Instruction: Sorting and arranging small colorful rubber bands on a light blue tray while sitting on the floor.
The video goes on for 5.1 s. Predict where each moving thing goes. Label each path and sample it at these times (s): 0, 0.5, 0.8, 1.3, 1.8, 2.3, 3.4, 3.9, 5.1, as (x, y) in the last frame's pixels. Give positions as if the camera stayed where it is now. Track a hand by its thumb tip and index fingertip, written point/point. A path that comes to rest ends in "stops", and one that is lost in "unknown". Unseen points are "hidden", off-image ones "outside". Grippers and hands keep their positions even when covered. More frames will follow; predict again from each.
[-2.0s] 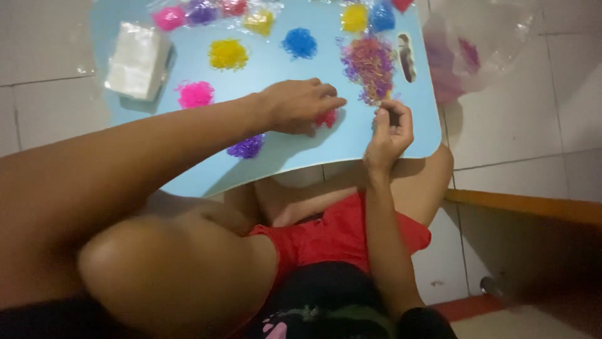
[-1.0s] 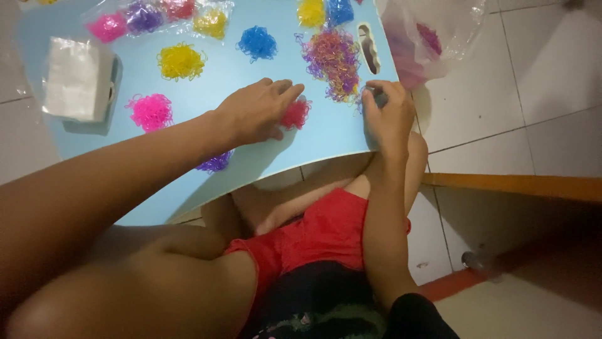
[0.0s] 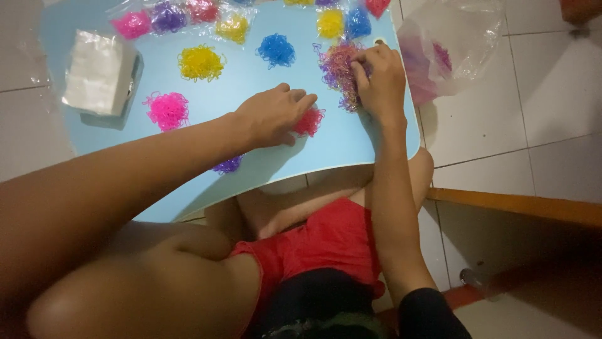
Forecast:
left hand: (291, 141)/(314, 101) (289, 141)/(313, 100) (290, 142)/(312, 103) (288, 143)/(311, 104) (288, 143)/(311, 104) (289, 142)/(312, 103) (288, 142)/(312, 103) (284, 138)/(307, 90) (261, 135)/(280, 103)
right hand: (354, 63)/(354, 57) (353, 62)/(354, 59) (359, 59)/(357, 56) (359, 60)/(357, 50) (358, 62)/(359, 53) (349, 63)/(351, 59) (352, 62)/(352, 56) (317, 100)/(319, 98) (323, 116)/(323, 112)

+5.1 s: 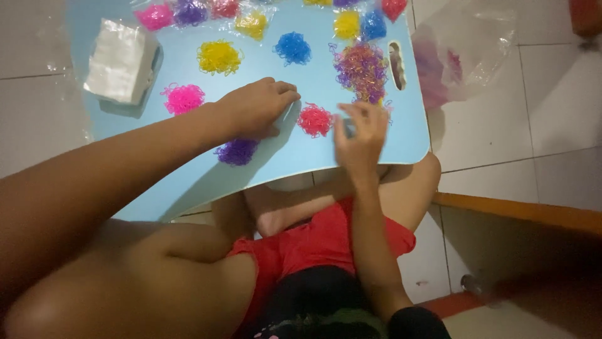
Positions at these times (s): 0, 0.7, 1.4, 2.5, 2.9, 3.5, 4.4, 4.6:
left hand: (275, 129)/(295, 99) (274, 130)/(295, 99) (273, 131)/(294, 100) (279, 105)/(277, 106) (239, 65)/(248, 65) (222, 51)/(233, 38) (252, 114)/(262, 107) (251, 115)/(262, 108)
right hand: (336, 113)/(337, 109) (347, 103)/(348, 97) (346, 97)/(345, 99) (293, 116)/(295, 117) (247, 132)/(247, 126) (214, 142)/(217, 142) (402, 111)/(403, 104) (396, 110)/(397, 106)

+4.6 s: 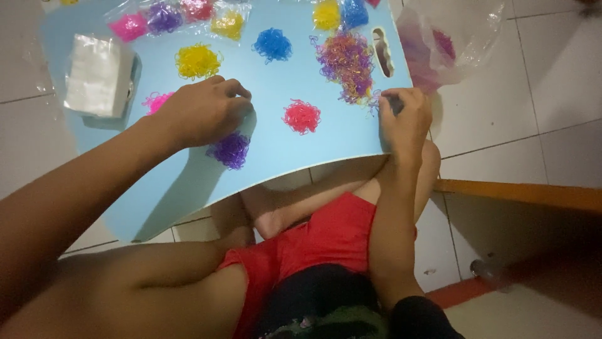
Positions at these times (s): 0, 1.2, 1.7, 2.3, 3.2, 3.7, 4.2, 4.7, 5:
small yellow rubber band: hidden hidden hidden hidden hidden hidden hidden (327, 85) (214, 58)
left hand: (235, 118)/(246, 110) (164, 92)/(168, 89) (163, 88)/(166, 83) (200, 110)/(182, 80) (192, 107)/(185, 100) (189, 106)/(180, 94) (188, 107)/(178, 95) (187, 107)/(177, 93) (183, 107)/(157, 77)
right hand: (384, 99)/(385, 95) (284, 123)/(282, 123) (285, 125)/(283, 126) (281, 127)/(280, 130) (360, 109)/(365, 102) (352, 93)/(360, 90) (352, 93)/(356, 95) (324, 87)/(324, 88) (215, 64)/(218, 62)

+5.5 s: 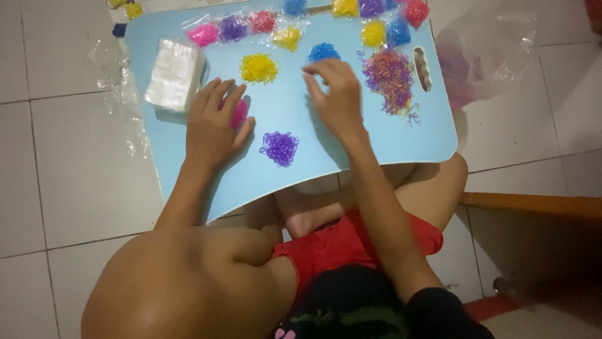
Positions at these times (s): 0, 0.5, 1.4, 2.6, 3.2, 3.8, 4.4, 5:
left hand: (250, 116)/(242, 88) (250, 111)/(245, 103) (249, 111)/(244, 95) stops
right hand: (307, 75)/(305, 71) (410, 120)/(411, 115) (418, 114)/(420, 110) (382, 83)/(390, 74) (403, 81)/(406, 74) (390, 82)/(389, 80) (387, 89)/(388, 83) (389, 88)/(389, 83)

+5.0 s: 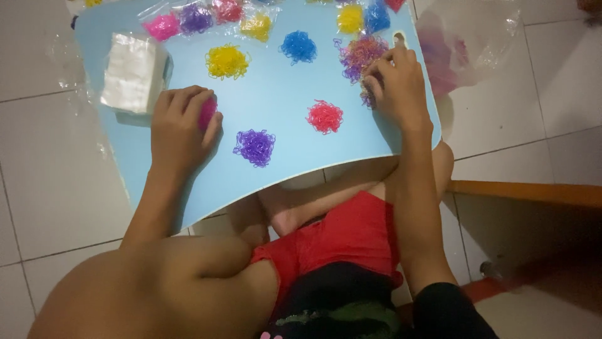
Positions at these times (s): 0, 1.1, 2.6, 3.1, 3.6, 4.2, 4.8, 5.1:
right hand: (368, 78)/(369, 73) (377, 105)/(378, 100) (365, 84)/(366, 80) (370, 77)/(373, 79) (376, 74)/(377, 78) (355, 89)/(357, 84) (345, 89)/(346, 88) (353, 86)/(352, 83)

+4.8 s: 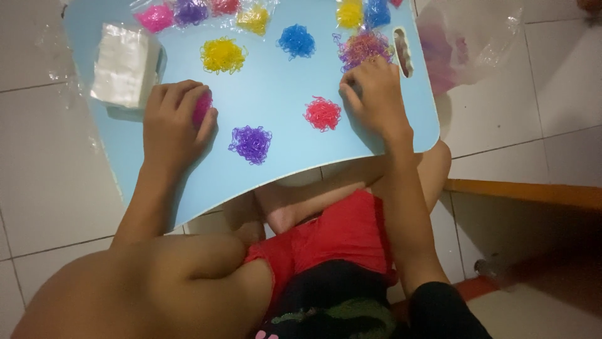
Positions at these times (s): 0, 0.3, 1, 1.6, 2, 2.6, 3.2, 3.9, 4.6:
small red rubber band: (344, 91) (344, 91) (344, 91) (329, 101) hidden hidden hidden hidden hidden
small purple rubber band: hidden hidden hidden hidden hidden (338, 76) (331, 78) (321, 78) hidden
right hand: (344, 84)/(345, 84) (352, 82)/(352, 79) (358, 74)/(354, 64) (332, 100)/(331, 101) (363, 103)/(364, 100) (341, 74)/(341, 68) (338, 72)/(339, 68) (321, 76)/(324, 74) (228, 151)/(229, 121)

